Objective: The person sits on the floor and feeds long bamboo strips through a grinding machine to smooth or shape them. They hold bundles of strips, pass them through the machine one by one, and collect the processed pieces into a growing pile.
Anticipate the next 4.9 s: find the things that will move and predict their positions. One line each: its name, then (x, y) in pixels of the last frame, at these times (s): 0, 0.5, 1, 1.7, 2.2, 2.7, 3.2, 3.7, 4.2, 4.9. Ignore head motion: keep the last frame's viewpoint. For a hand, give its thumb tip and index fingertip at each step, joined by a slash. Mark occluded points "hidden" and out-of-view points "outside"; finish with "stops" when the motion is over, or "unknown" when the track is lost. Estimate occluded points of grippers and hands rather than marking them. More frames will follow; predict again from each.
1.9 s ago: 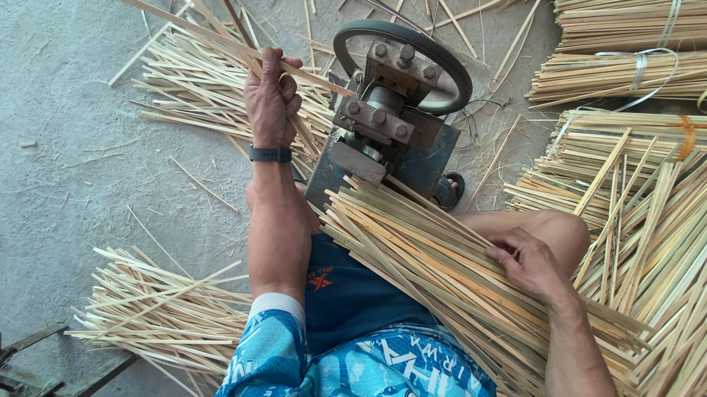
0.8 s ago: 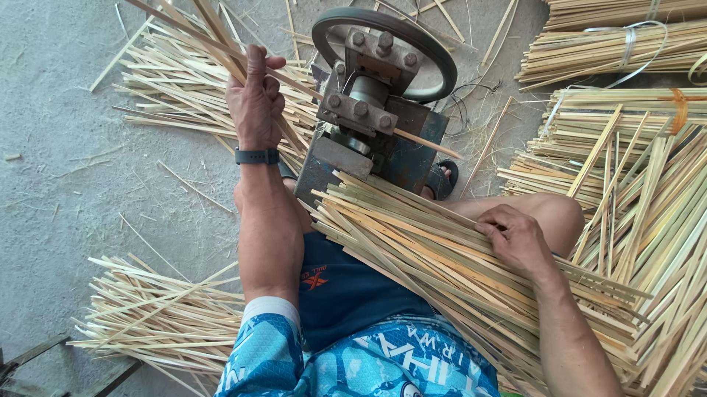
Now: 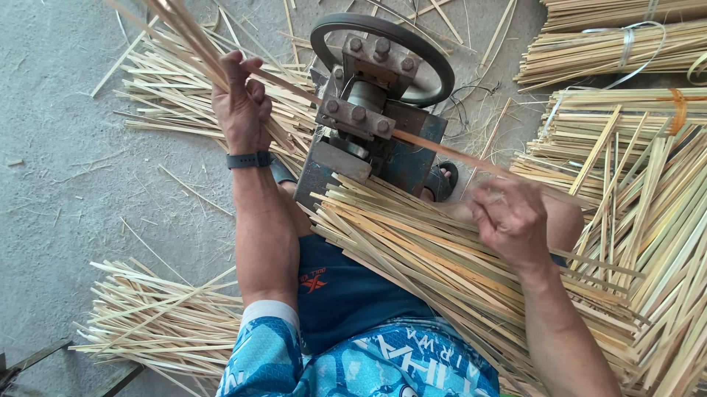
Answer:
bunch of bamboo strips: (210, 57) (225, 53) (213, 45) (225, 48) (213, 41) (224, 46) (203, 45) (225, 43) (193, 40) (216, 46)
thin bamboo strip: (420, 141) (197, 41) hidden hidden hidden hidden hidden hidden hidden hidden
thin bamboo strip: hidden hidden (551, 192) (161, 41) hidden hidden hidden hidden hidden hidden
thin bamboo strip: hidden hidden hidden (544, 207) (432, 146) (170, 30) hidden hidden hidden hidden
thin bamboo strip: hidden hidden hidden hidden hidden (541, 219) (435, 147) (180, 31) hidden hidden
left hand: (226, 62)/(238, 57) (244, 54)/(256, 57) (241, 60)/(250, 62) (253, 60)/(257, 62) (246, 65)/(253, 58) (252, 59)/(258, 65) (235, 67)/(241, 60) (257, 59)/(259, 59) (225, 60)/(238, 58) (252, 66)/(252, 62)
right hand: (473, 204)/(475, 188) (497, 234)/(499, 226) (519, 189)/(513, 182) (527, 205)/(526, 201) (448, 188)/(450, 176) (496, 202)/(494, 200) (436, 183)/(442, 158) (466, 230)/(468, 223) (481, 236)/(481, 231) (537, 185)/(538, 188)

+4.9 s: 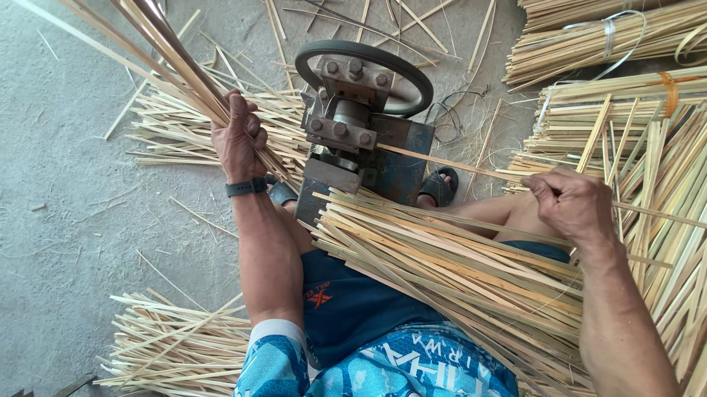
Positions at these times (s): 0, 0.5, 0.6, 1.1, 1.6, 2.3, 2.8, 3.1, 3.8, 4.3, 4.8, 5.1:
bunch of bamboo strips: (197, 83) (205, 82) (203, 84) (199, 78) (46, 253) (61, 71) (103, 203) (127, 182) (118, 266) (128, 244) (166, 125) (202, 95)
thin bamboo strip: (541, 186) (300, 124) (233, 102) hidden hidden hidden hidden hidden hidden hidden hidden hidden
thin bamboo strip: hidden (514, 229) (515, 226) (543, 190) (255, 123) hidden hidden hidden hidden hidden hidden hidden
thin bamboo strip: hidden hidden hidden hidden hidden hidden hidden hidden hidden hidden (561, 167) (460, 154)
thin bamboo strip: hidden hidden hidden hidden hidden hidden hidden hidden hidden hidden (557, 209) (538, 211)
left hand: (233, 97)/(234, 93) (240, 96)/(246, 97) (238, 97)/(245, 98) (233, 92)/(245, 91) (12, 236)/(33, 205) (94, 64)/(98, 74) (169, 223)/(167, 230) (184, 201)/(177, 207) (183, 255)/(191, 261) (201, 253)/(207, 257) (218, 137)/(217, 124) (262, 104)/(249, 97)
right hand: (524, 181)/(527, 184) (467, 228)/(472, 216) (481, 224)/(483, 220) (483, 183)/(487, 173) (477, 208)/(490, 166) (470, 211)/(472, 192) (479, 207)/(483, 192) (484, 214)/(485, 208) (481, 208)/(485, 204) (501, 206)/(502, 196) (582, 180)/(588, 169) (510, 188)/(518, 178)

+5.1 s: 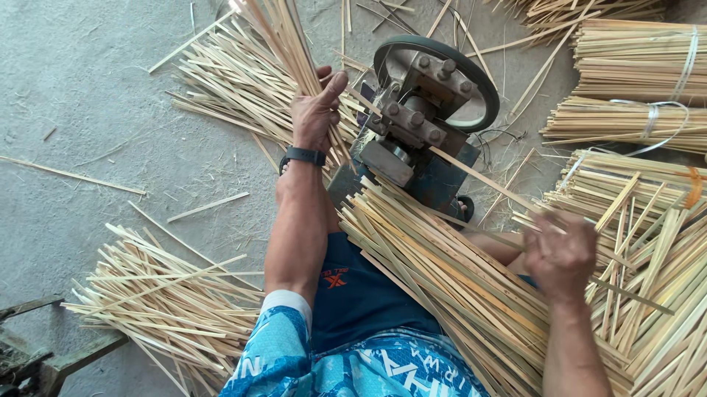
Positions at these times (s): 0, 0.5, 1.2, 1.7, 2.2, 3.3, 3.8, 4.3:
bunch of bamboo strips: (293, 50) (292, 42) (265, 45) (295, 29) outside (350, 24) (115, 36) (239, 38)
thin bamboo strip: (492, 184) (303, 56) hidden hidden hidden hidden hidden hidden
thin bamboo strip: (547, 256) (580, 241) (432, 159) (319, 46) hidden hidden hidden hidden
left hand: (342, 76)/(329, 68) (326, 65)/(339, 80) (313, 66)/(284, 38) (322, 45)/(322, 38) outside (360, 95)/(354, 82) (169, 45)/(159, 55) (282, 70)/(281, 73)
right hand: (528, 228)/(538, 221) (579, 247)/(581, 248) (507, 237)/(510, 228) (494, 253)/(494, 243) (504, 286)/(504, 275) (496, 265)/(501, 260) (507, 260)/(503, 254) (580, 242)/(587, 239)

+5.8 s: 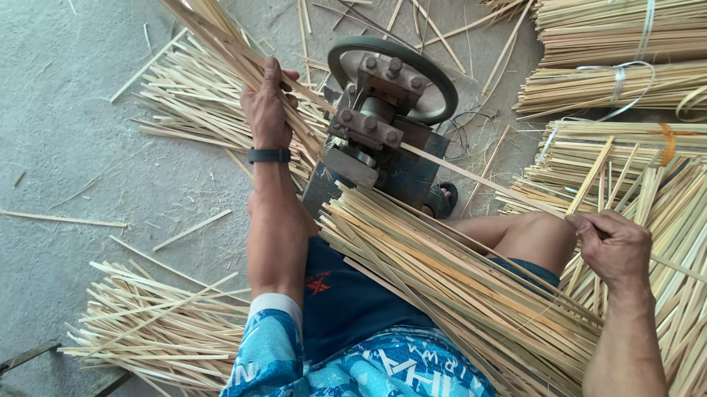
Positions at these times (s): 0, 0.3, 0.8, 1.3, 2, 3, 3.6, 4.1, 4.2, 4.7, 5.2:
bunch of bamboo strips: (237, 53) (251, 33) (125, 63) (223, 52) (233, 62) (225, 64) (222, 61) (230, 63) (241, 66) (234, 63) (232, 53)
thin bamboo strip: (552, 212) (548, 214) (446, 172) (212, 57) hidden hidden hidden hidden hidden hidden hidden
thin bamboo strip: hidden hidden hidden (516, 248) (430, 160) hidden hidden hidden hidden hidden hidden
thin bamboo strip: hidden hidden hidden hidden hidden hidden (552, 225) (411, 150) (363, 127) (215, 51) hidden
thin bamboo strip: hidden hidden hidden hidden hidden hidden hidden hidden hidden (518, 243) (456, 168)
left hand: (272, 60)/(277, 70) (276, 36)/(279, 47) (182, 89)/(188, 95) (255, 59)/(258, 62) (276, 75)/(270, 75) (274, 76)/(263, 73) (245, 69)/(255, 73) (269, 77)/(262, 75) (275, 71)/(269, 72) (259, 68)/(263, 73) (280, 79)/(271, 73)
right hand: (569, 215)/(574, 220) (563, 220)/(567, 222) (479, 196)/(482, 184) (510, 249)/(510, 244) (478, 214)/(484, 203) (478, 214)/(484, 201) (559, 229)/(561, 232) (465, 219)/(467, 211) (456, 253)/(456, 246) (502, 240)/(502, 235) (470, 204)/(476, 191)

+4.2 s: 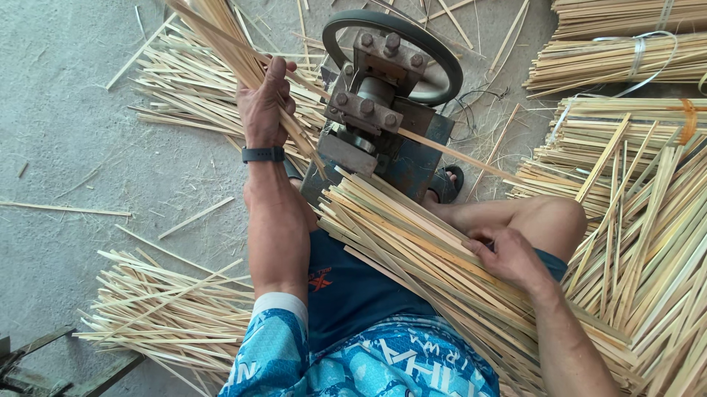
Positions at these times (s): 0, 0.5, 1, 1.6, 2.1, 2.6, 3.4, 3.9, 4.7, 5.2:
bunch of bamboo strips: (241, 55) (233, 52) (231, 42) (224, 42) (227, 53) (227, 49) (245, 46) (196, 53) (213, 48) (218, 49)
thin bamboo strip: (370, 117) (214, 41) hidden hidden hidden hidden hidden hidden hidden hidden
thin bamboo strip: hidden (531, 235) (467, 160) (186, 32) hidden hidden hidden hidden hidden hidden
thin bamboo strip: hidden hidden (531, 251) (576, 212) (403, 137) (189, 34) hidden hidden hidden hidden
thin bamboo strip: hidden hidden hidden hidden hidden (555, 220) (257, 64) hidden hidden hidden
thin bamboo strip: hidden hidden hidden hidden hidden hidden (513, 244) (565, 210) hidden hidden
thin bamboo strip: hidden hidden hidden hidden hidden hidden hidden (533, 253) (572, 210) (417, 146)
left hand: (276, 60)/(271, 61) (260, 58)/(264, 62) (282, 69)/(273, 62) (256, 62)/(263, 67) (280, 69)/(270, 67) (260, 63)/(266, 66) (285, 64)/(283, 65) (236, 66)/(247, 74) (246, 66)/(255, 70) (273, 75)/(264, 69)
right hand: (465, 246)/(466, 239) (515, 232)/(514, 227) (481, 197)/(489, 183) (550, 211)/(558, 199) (457, 235)/(457, 220) (542, 218)/(543, 213) (490, 244)/(486, 238) (509, 187)/(509, 180) (556, 206)/(561, 203) (474, 236)/(470, 233)

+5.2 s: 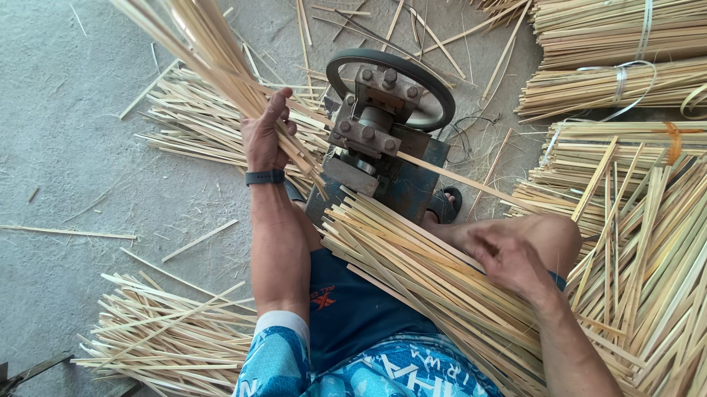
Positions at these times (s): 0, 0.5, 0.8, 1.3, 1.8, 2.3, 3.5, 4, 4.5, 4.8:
bunch of bamboo strips: (226, 72) (236, 64) (206, 68) (243, 69) (207, 68) (239, 68) (241, 68) (210, 76) (231, 70) (220, 64)
thin bamboo strip: (414, 161) (188, 49) hidden hidden hidden hidden hidden hidden hidden hidden
thin bamboo strip: hidden (518, 239) (560, 213) (301, 102) hidden hidden hidden hidden hidden hidden
thin bamboo strip: hidden (508, 253) (517, 253) (516, 253) (560, 215) (288, 99) hidden hidden hidden hidden
thin bamboo strip: hidden hidden hidden hidden hidden (495, 273) (227, 62) hidden hidden hidden
thin bamboo strip: hidden hidden hidden hidden hidden hidden (514, 262) (555, 215) (259, 93) hidden
thin bamboo strip: hidden hidden hidden hidden hidden hidden hidden (535, 220) (543, 224) (567, 219)
left hand: (278, 95)/(269, 89) (271, 83)/(271, 83) (248, 83)/(255, 87) (285, 88)/(276, 80) (246, 82)/(253, 87) (285, 91)/(278, 88) (290, 92)/(286, 89) (257, 92)/(259, 92) (285, 89)/(279, 84) (271, 88)/(273, 88)
right hand: (471, 248)/(467, 245) (512, 242)/(511, 236) (540, 209)/(541, 204) (491, 250)/(492, 245) (523, 209)/(531, 197) (472, 270)/(472, 266) (493, 260)/(490, 252) (515, 208)/(516, 201) (526, 231)/(535, 222) (521, 208)/(532, 188)

